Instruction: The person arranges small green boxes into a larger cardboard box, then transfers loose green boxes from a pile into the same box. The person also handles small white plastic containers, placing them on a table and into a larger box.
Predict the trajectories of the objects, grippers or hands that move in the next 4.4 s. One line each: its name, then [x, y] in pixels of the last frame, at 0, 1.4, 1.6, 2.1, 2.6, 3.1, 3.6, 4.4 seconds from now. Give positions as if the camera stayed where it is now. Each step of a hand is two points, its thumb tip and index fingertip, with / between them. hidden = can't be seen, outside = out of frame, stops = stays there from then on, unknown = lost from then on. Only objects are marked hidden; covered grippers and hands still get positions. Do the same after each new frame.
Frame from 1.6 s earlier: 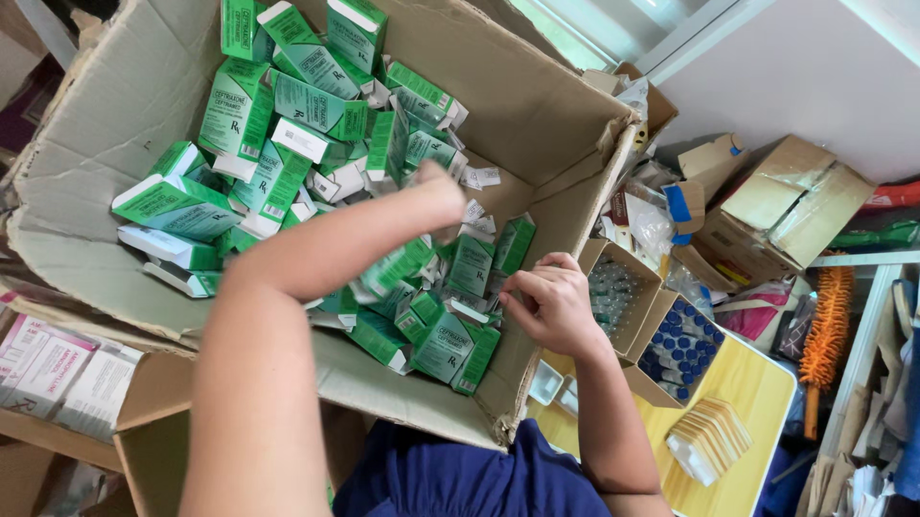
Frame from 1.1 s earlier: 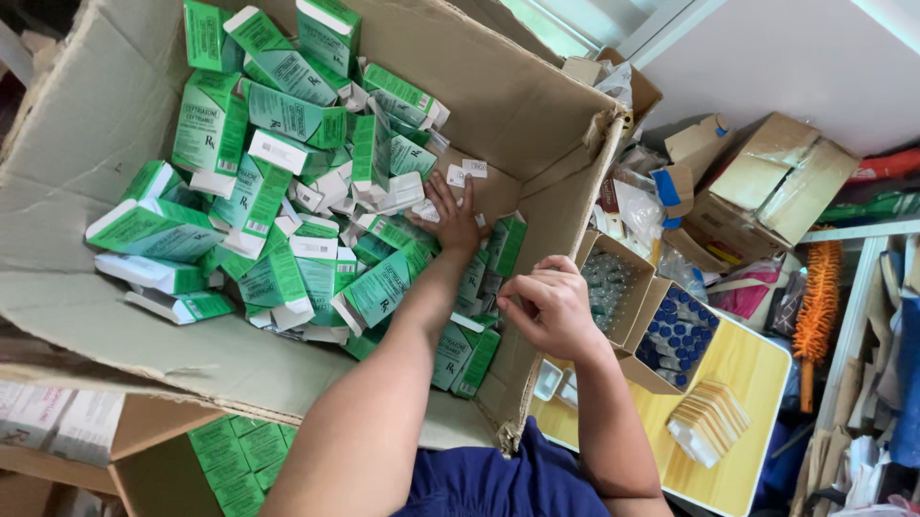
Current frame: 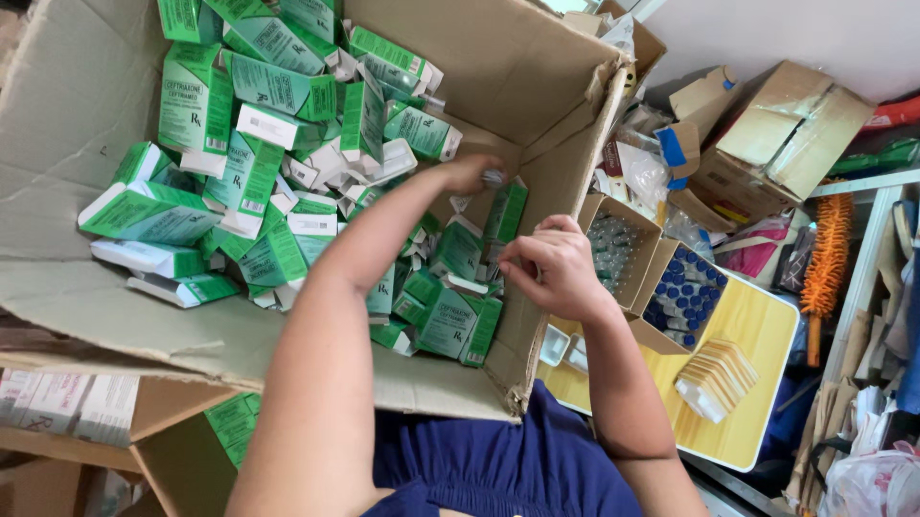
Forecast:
large cardboard box flap: [582, 187] [586, 186] [584, 175] [586, 183] [603, 233] [607, 297] stops
bunch of folded white leaflets: [493, 177] hidden hidden hidden [612, 281] [739, 421] [675, 379] [699, 406]
left hand: [480, 191]/[503, 180] [497, 264]/[508, 246] [495, 263]/[503, 251] [506, 260]/[513, 250] [591, 251]/[605, 222] [707, 391]/[702, 380] [672, 365]/[665, 367] [704, 418]/[698, 388]
right hand: [504, 262]/[510, 264] [502, 263]/[507, 261] [499, 262]/[504, 262] [500, 266]/[508, 261] [563, 292]/[596, 257] [730, 445]/[730, 404] [682, 376]/[671, 367] [635, 427]/[631, 413]

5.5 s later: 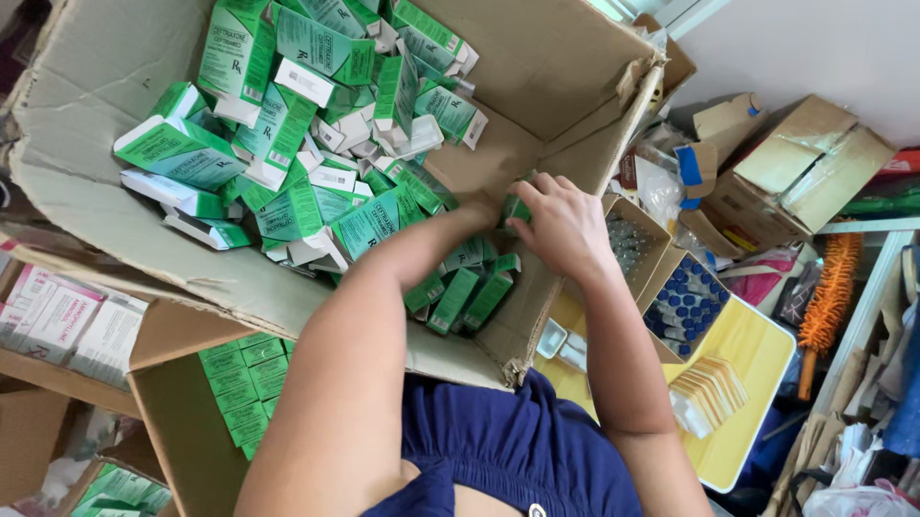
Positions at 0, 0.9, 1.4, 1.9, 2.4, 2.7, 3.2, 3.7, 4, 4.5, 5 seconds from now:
large cardboard box flap: [589, 180] [582, 184] [575, 181] [579, 178] [578, 249] stops
bunch of folded white leaflets: hidden [460, 247] [468, 243] [486, 219] [693, 250] [782, 398] [719, 423] [701, 397] [685, 394] stops
white plastic tray: [574, 349] [574, 349] [574, 349] [574, 349] [574, 349] [574, 349] [574, 349] [574, 349] [585, 348] [583, 337] [595, 346]
left hand: [503, 214]/[500, 202] [461, 144]/[511, 119] [437, 291]/[490, 248] [473, 252]/[498, 235] [617, 270]/[622, 236] [768, 447]/[770, 420] [696, 424]/[707, 407] [698, 431]/[732, 406] [640, 400]/[642, 386] [635, 401]/[629, 369] [639, 381]/[632, 367]
right hand: [513, 223]/[515, 189] [498, 221]/[505, 191] [493, 216]/[499, 185] [498, 215]/[504, 186] [655, 236]/[655, 229] [725, 351]/[733, 337] [754, 423]/[750, 418] [738, 434]/[734, 429] [706, 423]/[706, 417] [634, 375]/[626, 355] [664, 377]/[657, 367]

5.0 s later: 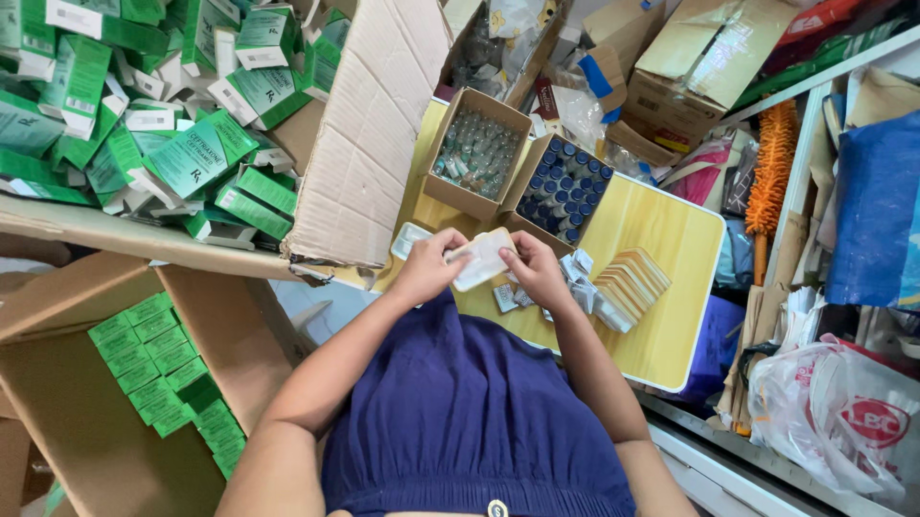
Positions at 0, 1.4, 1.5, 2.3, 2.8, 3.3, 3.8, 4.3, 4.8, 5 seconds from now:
white plastic tray: [480, 258] [448, 229] [463, 231] [455, 246] [456, 234] [510, 265] [465, 226] [479, 239] [473, 229] [455, 207]
clear glass ampoule: hidden [474, 216] [477, 233] [464, 248] [463, 243] [477, 241] [491, 238] [500, 250] hidden hidden
blue-capped vial: hidden hidden hidden hidden [544, 196] [521, 258] [472, 228] [480, 239] [457, 230] [423, 217]
folded white leaflet: hidden hidden hidden hidden hidden hidden [561, 282] [593, 281] [467, 246] [434, 225]
left hand: [471, 258]/[466, 247] [412, 196]/[454, 205] [431, 200]/[470, 208] [467, 255]/[468, 224] [454, 219]/[462, 212] [522, 258]/[530, 240] [487, 245]/[483, 205] [496, 252]/[493, 218] [471, 247]/[468, 212] [436, 226]/[429, 189]
right hand: [499, 250]/[496, 244] [503, 204]/[496, 198] [500, 224]/[492, 218] [560, 194]/[561, 182] [548, 196]/[559, 183] [528, 266]/[527, 246] [555, 299]/[564, 292] [586, 288]/[587, 288] [494, 247]/[509, 214] [446, 219]/[431, 196]

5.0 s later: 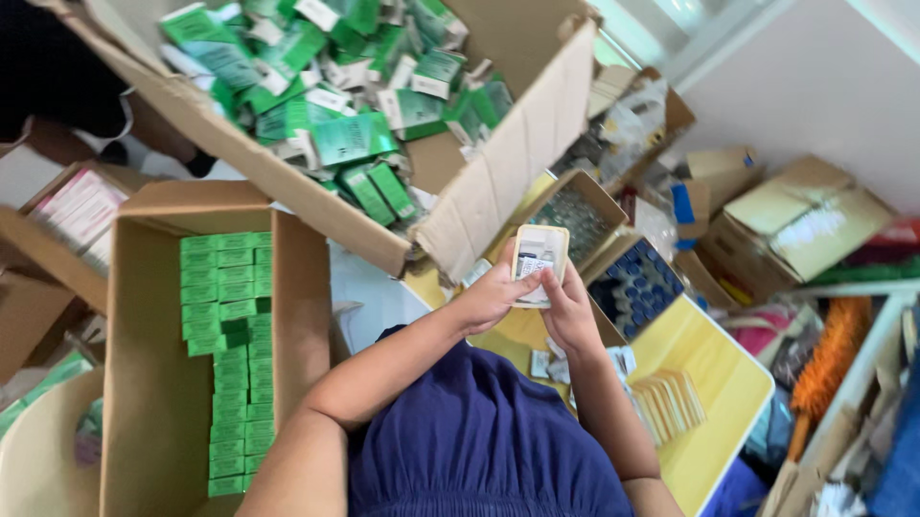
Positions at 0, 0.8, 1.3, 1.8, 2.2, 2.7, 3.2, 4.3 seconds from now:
white plastic tray: [539, 264] [567, 287] [567, 278] [619, 298] [628, 320] [609, 332] [551, 347] [585, 318]
blue-capped vial: [529, 260] [557, 285] [558, 280] [609, 304] [617, 327] [599, 337] [541, 348] [574, 317]
folded white leaflet: [536, 270] [560, 295] [564, 289] [615, 312] [625, 336] [605, 347] [553, 359] [579, 328]
green medicine carton: [349, 139] [318, 125] [483, 85] [581, 269] [589, 292] [578, 295] [576, 298] [530, 320]
left hand: [542, 271]/[542, 240] [355, 149]/[347, 111] [470, 124]/[477, 36] [545, 290]/[550, 220] [554, 301]/[560, 261] [564, 299]/[555, 273] [544, 339]/[563, 267] [534, 339]/[548, 291]
right hand: [550, 269]/[540, 246] [570, 288]/[564, 274] [574, 274]/[558, 260] [627, 300]/[617, 278] [639, 325]/[621, 305] [614, 332]/[619, 298] [549, 354]/[563, 323] [588, 319]/[593, 296]

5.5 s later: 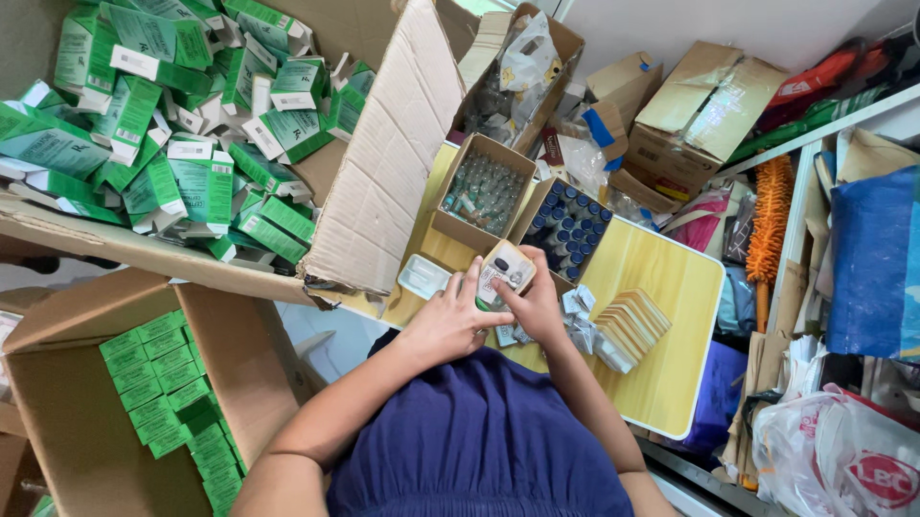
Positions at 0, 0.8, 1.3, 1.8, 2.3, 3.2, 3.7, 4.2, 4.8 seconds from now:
white plastic tray: [506, 273] [488, 264] hidden hidden hidden hidden hidden hidden hidden
white plastic tray: [424, 277] [424, 277] [424, 277] [424, 277] [424, 277] [424, 277] [447, 281] [489, 307] [428, 276]
white plastic tray: hidden hidden hidden hidden hidden hidden hidden [538, 330] [478, 304]
green medicine carton: [486, 299] [477, 281] [487, 283] [481, 277] [648, 258] [623, 263] stops
stack of nested plastic trays: [630, 329] [630, 329] [630, 329] [630, 329] [630, 329] [630, 329] [649, 332] [636, 331] [636, 331]
left hand: [479, 331]/[514, 314] [493, 304]/[476, 258] [503, 306]/[473, 260] [502, 297]/[479, 263] [513, 315]/[503, 246] [520, 318]/[518, 278] [456, 302]/[454, 283] [479, 284]/[478, 284] [400, 248]/[409, 246]
right hand: [496, 284]/[514, 258] [495, 281]/[499, 256] [504, 279]/[516, 246] [494, 294]/[492, 282] [656, 281]/[690, 259] [688, 313]/[692, 301] [695, 330]/[709, 324] [480, 313]/[499, 275] [467, 299]/[489, 279]

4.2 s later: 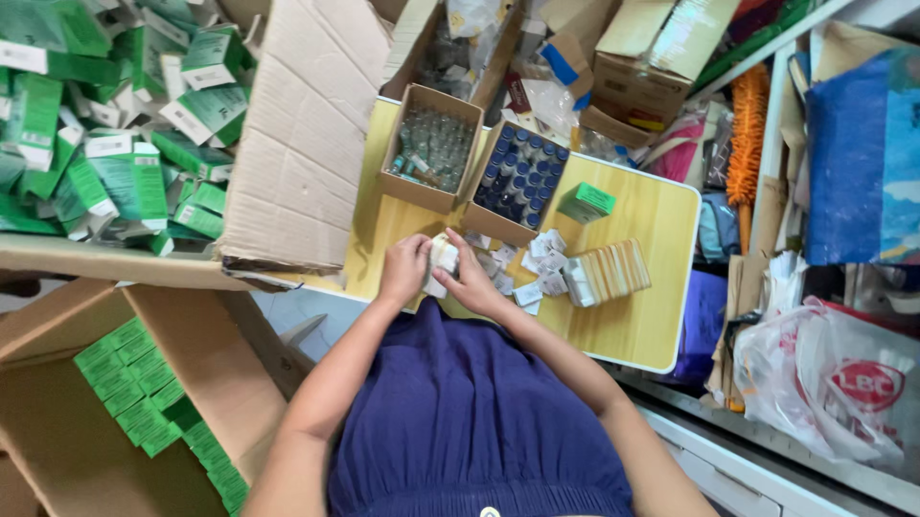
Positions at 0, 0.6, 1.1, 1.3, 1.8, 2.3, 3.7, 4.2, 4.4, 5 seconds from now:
white plastic tray: [440, 264] [384, 240] [371, 245] [377, 245] [377, 240] [396, 228] [403, 238] [423, 243] [422, 243] [409, 237]
white plastic tray: [446, 273] [373, 253] [356, 235] [291, 229] [291, 229] [291, 229] [291, 229] [291, 229] [291, 229] hidden
clear glass ampoule: hidden hidden hidden hidden hidden [412, 196] [400, 240] [420, 259] [418, 257] [406, 240]
blue-capped vial: hidden hidden hidden hidden hidden hidden [459, 186] [391, 253] [389, 254] [384, 244]
left hand: [429, 243]/[429, 243] [340, 216]/[352, 213] [350, 222]/[375, 219] [349, 223]/[373, 221] [336, 218]/[363, 205] [355, 207]/[382, 201] [363, 211]/[383, 193] [369, 209]/[414, 206] [369, 209]/[416, 210] [388, 257]/[382, 190]
right hand: [434, 271]/[448, 230] [421, 260]/[439, 236] [423, 274]/[420, 255] [467, 217]/[465, 214] [438, 170]/[438, 172] [441, 177]/[434, 169] [478, 185]/[476, 172] [391, 246]/[395, 226] [386, 236]/[394, 224] [455, 216]/[455, 210]

